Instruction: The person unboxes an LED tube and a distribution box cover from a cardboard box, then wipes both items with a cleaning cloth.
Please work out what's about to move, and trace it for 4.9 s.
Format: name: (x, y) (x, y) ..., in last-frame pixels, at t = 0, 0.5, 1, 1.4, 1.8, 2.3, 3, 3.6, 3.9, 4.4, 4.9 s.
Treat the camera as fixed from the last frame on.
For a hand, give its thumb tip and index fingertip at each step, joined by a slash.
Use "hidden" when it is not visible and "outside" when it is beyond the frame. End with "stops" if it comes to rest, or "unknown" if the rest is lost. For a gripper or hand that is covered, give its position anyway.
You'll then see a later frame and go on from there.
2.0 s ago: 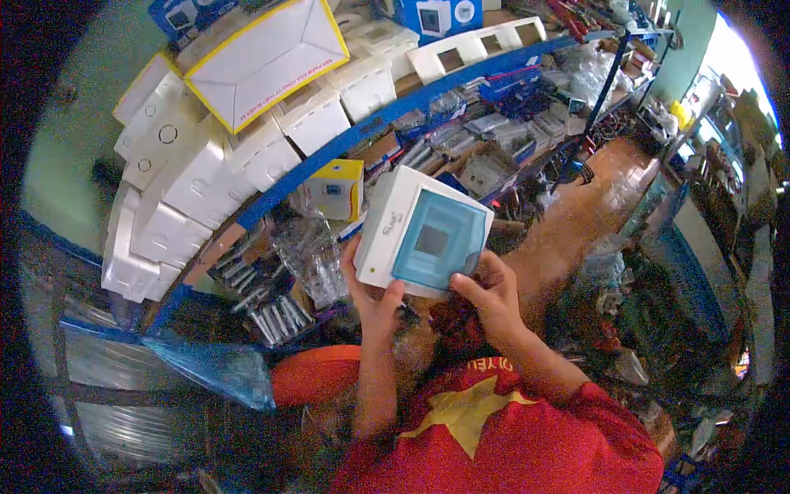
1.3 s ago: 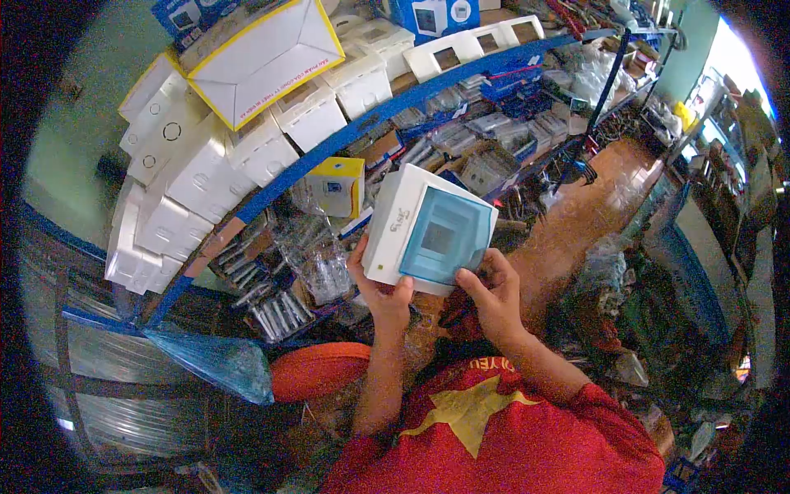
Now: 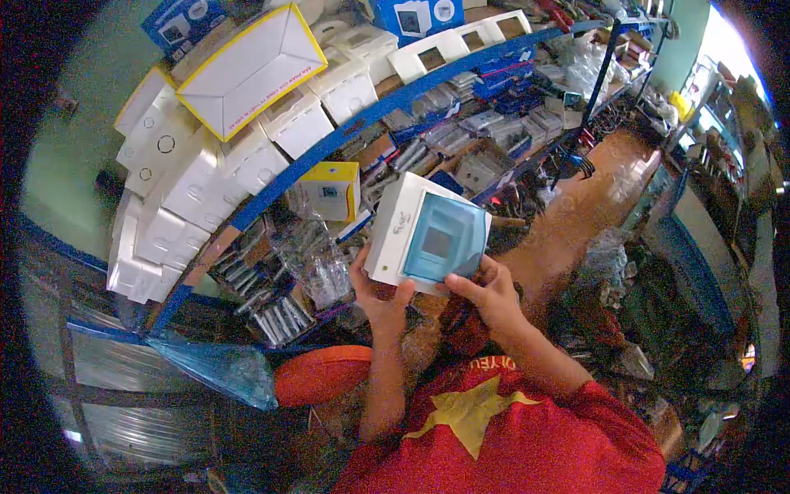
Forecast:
translucent blue box cover: (444, 238) (446, 236) (459, 240) (445, 256) (451, 249) (453, 247) (446, 247) (443, 241) (445, 244) (449, 237) (437, 232)
left hand: (415, 281)/(364, 246) (407, 276)/(358, 246) (400, 278)/(366, 252) (405, 285)/(365, 253) (415, 288)/(372, 254) (416, 280)/(374, 251) (412, 284)/(367, 254) (410, 279)/(363, 251) (407, 277)/(359, 240) (412, 270)/(365, 241) (402, 264)/(357, 237)
right hand: (449, 276)/(448, 260) (451, 272)/(451, 257) (461, 276)/(457, 270) (452, 289)/(445, 292) (457, 282)/(451, 286) (457, 280)/(451, 279) (452, 280)/(444, 280) (445, 276)/(440, 273) (450, 280)/(440, 263) (454, 269)/(448, 256) (446, 257)/(444, 241)

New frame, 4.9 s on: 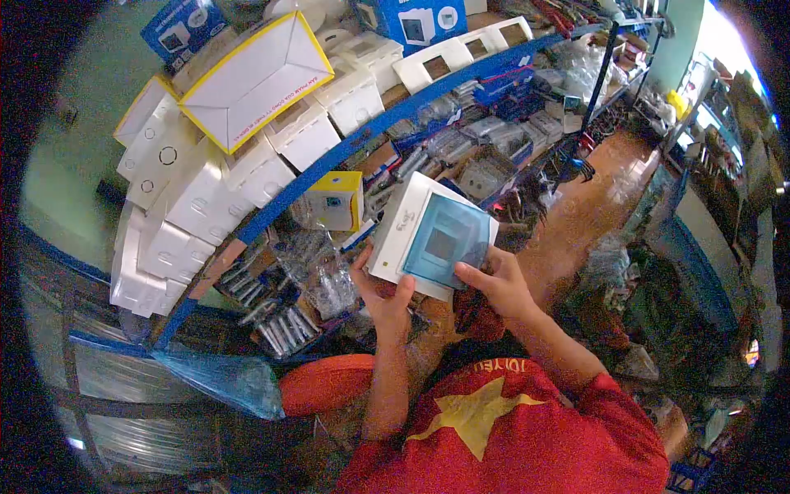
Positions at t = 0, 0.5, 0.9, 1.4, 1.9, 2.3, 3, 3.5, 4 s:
white distribution box: (432, 236) (427, 235) (425, 238) (419, 246) (438, 278) (437, 279) (444, 278) (454, 277) (460, 281)
translucent blue box cover: (447, 243) (447, 237) (446, 241) (429, 249) (438, 283) (440, 286) (447, 283) (458, 279) (464, 282)
left hand: (413, 276)/(366, 249) (415, 274)/(368, 250) (413, 278)/(366, 255) (391, 278)/(356, 254) (388, 288)/(383, 260) (398, 282)/(381, 247) (412, 284)/(381, 248) (423, 274)/(396, 247) (430, 277)/(399, 242)
right hand: (457, 268)/(454, 252) (459, 259)/(453, 249) (455, 261)/(452, 254) (460, 270)/(478, 240) (477, 265)/(466, 235) (477, 280)/(473, 242) (488, 285)/(481, 257) (492, 285)/(485, 264) (494, 287)/(486, 266)

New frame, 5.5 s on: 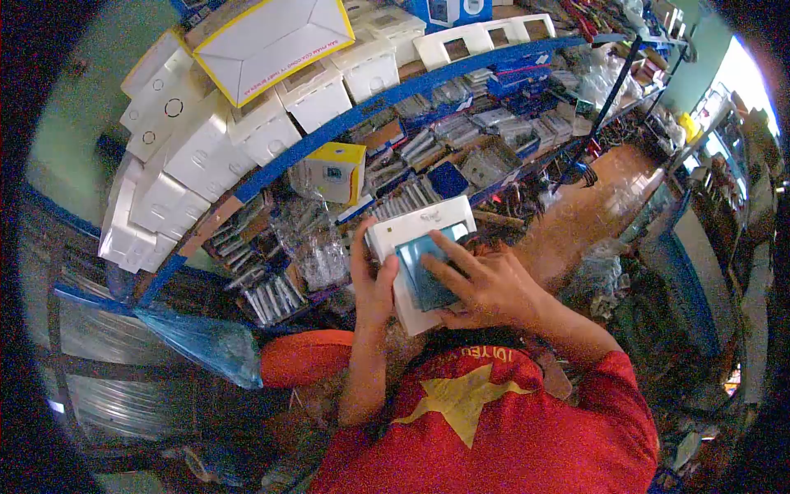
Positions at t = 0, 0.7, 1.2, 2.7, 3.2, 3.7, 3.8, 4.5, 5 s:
white distribution box: (427, 263) (413, 249) (412, 252) (413, 262) (408, 258) (419, 262) (421, 263) (424, 274) (428, 285)
translucent blue box cover: (434, 267) (429, 251) (430, 237) (422, 271) (417, 277) (429, 281) (430, 281) (424, 288) (426, 299)
left hand: (395, 256)/(371, 222) (379, 247)/(351, 222) (384, 250)/(353, 226) (375, 282)/(350, 233) (362, 294)/(354, 236) (377, 298)/(347, 235) (379, 300)/(348, 235) (372, 294)/(357, 237) (383, 298)/(378, 245)
right hand: (448, 311)/(430, 258) (466, 299)/(433, 274) (462, 289)/(442, 259) (454, 283)/(462, 226) (456, 287)/(457, 234) (472, 266)/(470, 249) (472, 262)/(472, 243) (466, 279)/(473, 253) (466, 291)/(460, 234)

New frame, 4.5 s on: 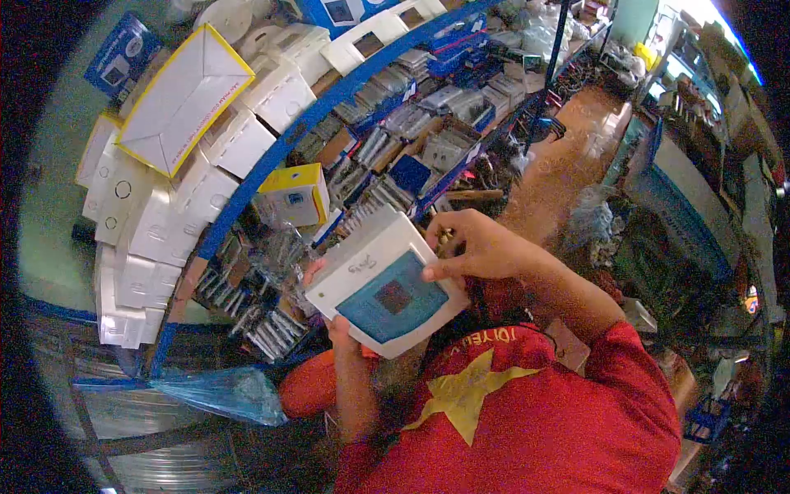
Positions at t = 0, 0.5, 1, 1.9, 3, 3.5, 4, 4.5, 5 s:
white distribution box: (388, 284) (396, 294) (397, 295) (400, 293) (400, 274) (397, 280) (386, 282) (386, 293) (375, 303)
translucent blue box cover: (391, 299) (397, 309) (397, 308) (399, 299) (395, 289) (384, 294) (380, 296) (388, 304) (379, 314)
left hand: (342, 318)/(319, 262) (353, 318)/(341, 264) (365, 314)/(342, 264) (370, 298)/(361, 262) (303, 319)/(280, 327) (447, 267)/(384, 219) (451, 263)/(383, 212) (345, 260)/(315, 238) (321, 314)/(325, 272)
right hand: (429, 280)/(433, 250) (431, 293)/(417, 233) (429, 294)/(422, 236) (426, 291)/(425, 236) (423, 294)/(442, 226) (419, 297)/(436, 233) (417, 303)/(427, 240) (418, 305)/(420, 240) (416, 308)/(404, 240)

